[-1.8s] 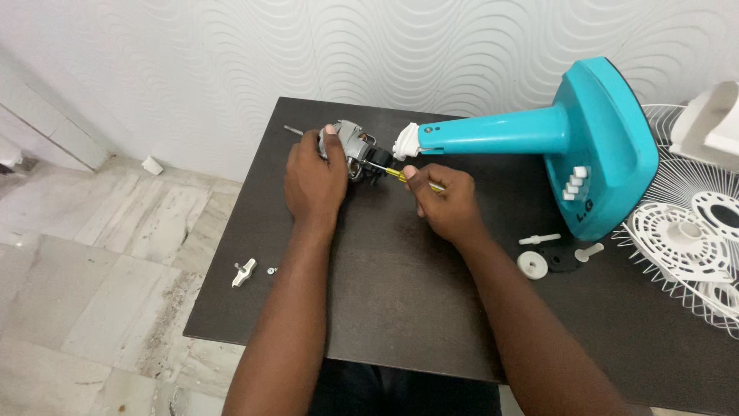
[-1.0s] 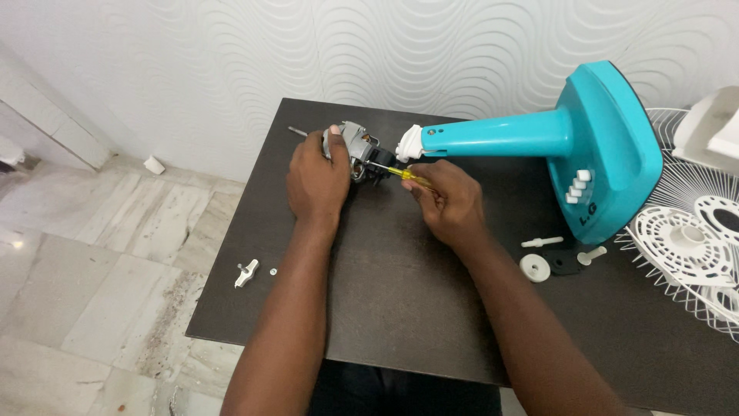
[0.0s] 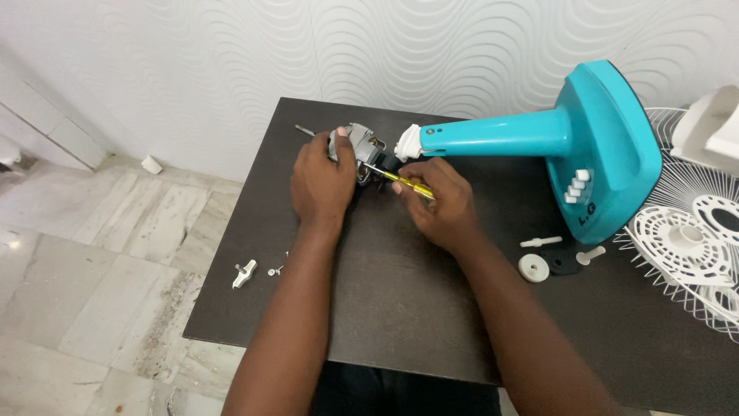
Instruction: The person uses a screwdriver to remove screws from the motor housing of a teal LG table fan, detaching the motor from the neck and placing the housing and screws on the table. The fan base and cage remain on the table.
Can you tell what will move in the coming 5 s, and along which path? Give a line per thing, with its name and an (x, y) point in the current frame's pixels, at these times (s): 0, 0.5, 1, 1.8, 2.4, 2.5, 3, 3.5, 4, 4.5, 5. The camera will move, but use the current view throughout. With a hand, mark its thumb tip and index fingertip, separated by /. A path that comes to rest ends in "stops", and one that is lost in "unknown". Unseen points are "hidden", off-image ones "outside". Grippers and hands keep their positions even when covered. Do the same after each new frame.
grey metal fan motor: (358, 149) (354, 150) (353, 149) (357, 150) (374, 156) (375, 156) (375, 158) (351, 150) stops
left hand: (342, 132)/(332, 137) (338, 132)/(326, 138) (338, 132)/(327, 138) (340, 132)/(329, 139) (360, 143)/(348, 144) (360, 142)/(350, 146) (362, 143)/(351, 145) (336, 132)/(326, 141) stops
right hand: (397, 186)/(404, 174) (407, 177)/(411, 179) (406, 174)/(408, 178) (403, 186)/(407, 169) (393, 183)/(401, 166) (394, 185)/(401, 168) (397, 185)/(402, 168) (406, 182)/(416, 178) (406, 172)/(413, 173) (399, 184)/(411, 165) (399, 186)/(409, 162)

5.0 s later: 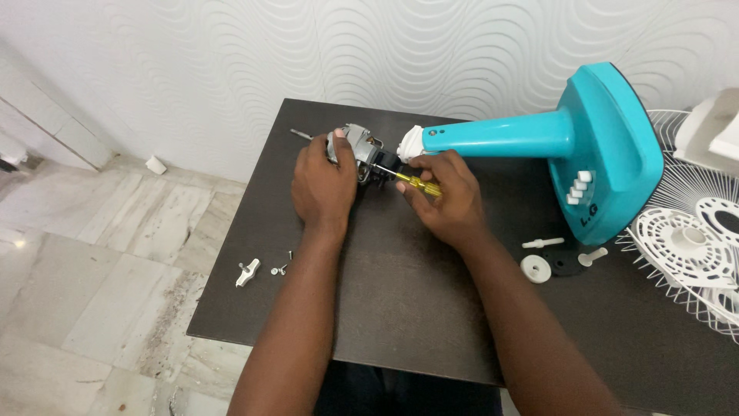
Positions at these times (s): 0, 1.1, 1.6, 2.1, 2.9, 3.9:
yellow-handled screwdriver: (409, 179) (396, 187) (392, 189) (403, 181) (410, 178) (409, 179)
grey metal fan motor: (357, 150) (377, 157) (383, 159) (377, 157) (353, 150) (354, 150)
left hand: (341, 134)/(331, 140) (363, 143)/(351, 145) (373, 144)/(358, 146) (363, 141)/(351, 142) (336, 132)/(326, 139) (338, 133)/(327, 140)

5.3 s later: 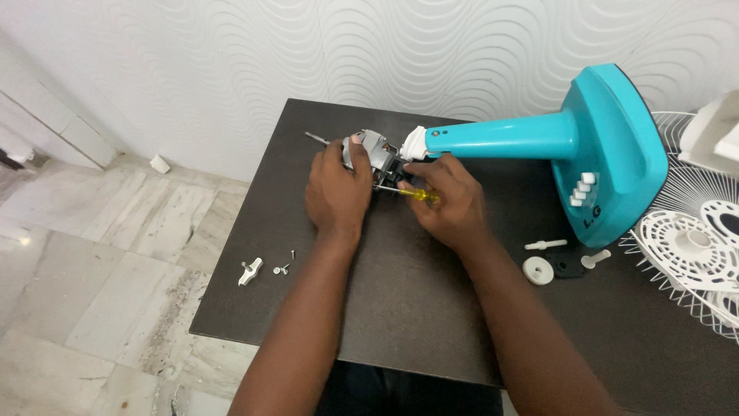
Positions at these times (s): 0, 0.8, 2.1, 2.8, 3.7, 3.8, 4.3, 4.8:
yellow-handled screwdriver: (409, 193) (393, 191) (414, 181) stops
left hand: (357, 141)/(343, 144) (374, 144)/(361, 146) (347, 136)/(335, 142) (345, 138)/(335, 142) (346, 139)/(335, 143) (346, 139)/(333, 142) (346, 140)/(336, 143) (356, 144)/(346, 148)
right hand: (401, 189)/(410, 165) (399, 196)/(407, 177) (418, 181)/(429, 176) (418, 180)/(429, 177) (417, 180)/(426, 178) (417, 180)/(422, 178) (406, 185)/(411, 174) (400, 190)/(409, 167)

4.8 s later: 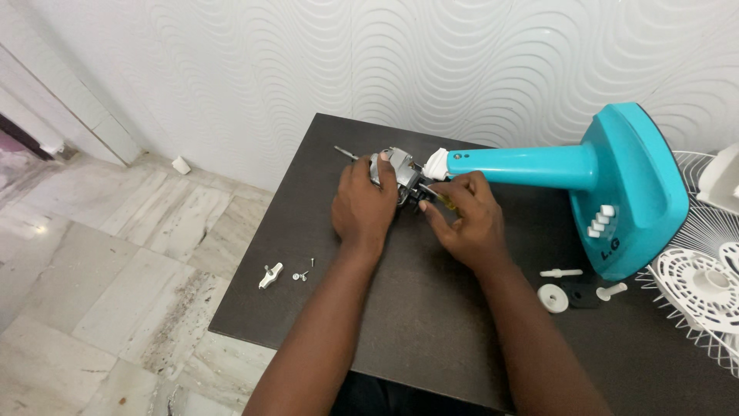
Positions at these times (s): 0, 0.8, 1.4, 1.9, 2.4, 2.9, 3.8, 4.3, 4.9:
yellow-handled screwdriver: (440, 199) (434, 207) (433, 218) (417, 229) (416, 230) (431, 215) (440, 201) (442, 200) (445, 197)
right hand: (423, 207)/(434, 186) (431, 209)/(438, 193) (430, 226)/(430, 219) (417, 240)/(419, 230) (414, 238)/(415, 230) (419, 219)/(428, 212) (422, 209)/(440, 188) (426, 201)/(439, 187) (426, 198)/(438, 187)

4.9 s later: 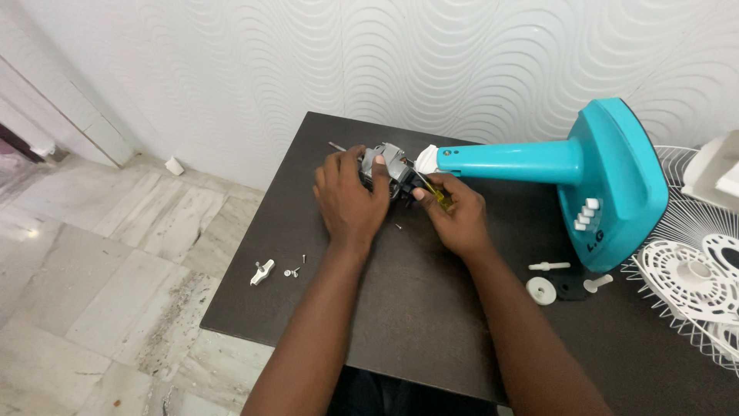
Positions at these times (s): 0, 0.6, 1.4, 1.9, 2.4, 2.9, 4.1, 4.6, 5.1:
small metal screw: (398, 226) hidden hidden hidden hidden hidden (297, 277) stops
left hand: (381, 159)/(362, 148) (411, 231)/(400, 216) (342, 285)/(345, 251) (333, 295)/(343, 262) (334, 294)/(346, 276) (309, 283)/(308, 271) (288, 284)/(285, 274) (336, 266)/(329, 253) (357, 175)/(357, 182)

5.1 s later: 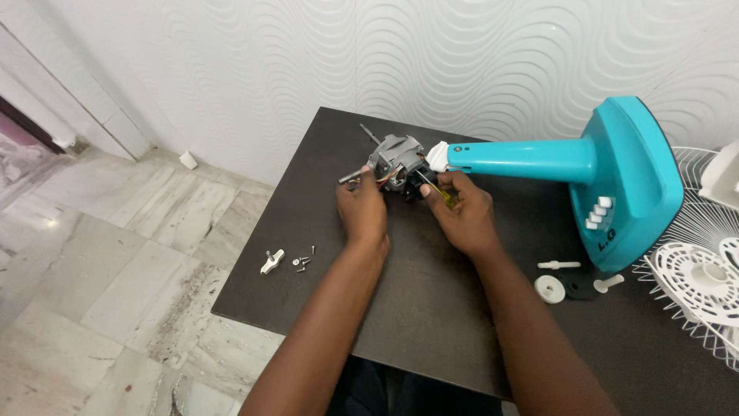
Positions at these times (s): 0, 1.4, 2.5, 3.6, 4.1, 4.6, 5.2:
left hand: (365, 169)/(365, 176) (383, 149)/(363, 143) (397, 148)/(368, 145) (397, 151)/(369, 149) stops
right hand: (424, 188)/(437, 181) (416, 187)/(424, 182) (432, 193)/(433, 188) (430, 196)/(431, 190) (427, 193)/(436, 204) (427, 195)/(440, 192) (433, 186)/(435, 173)

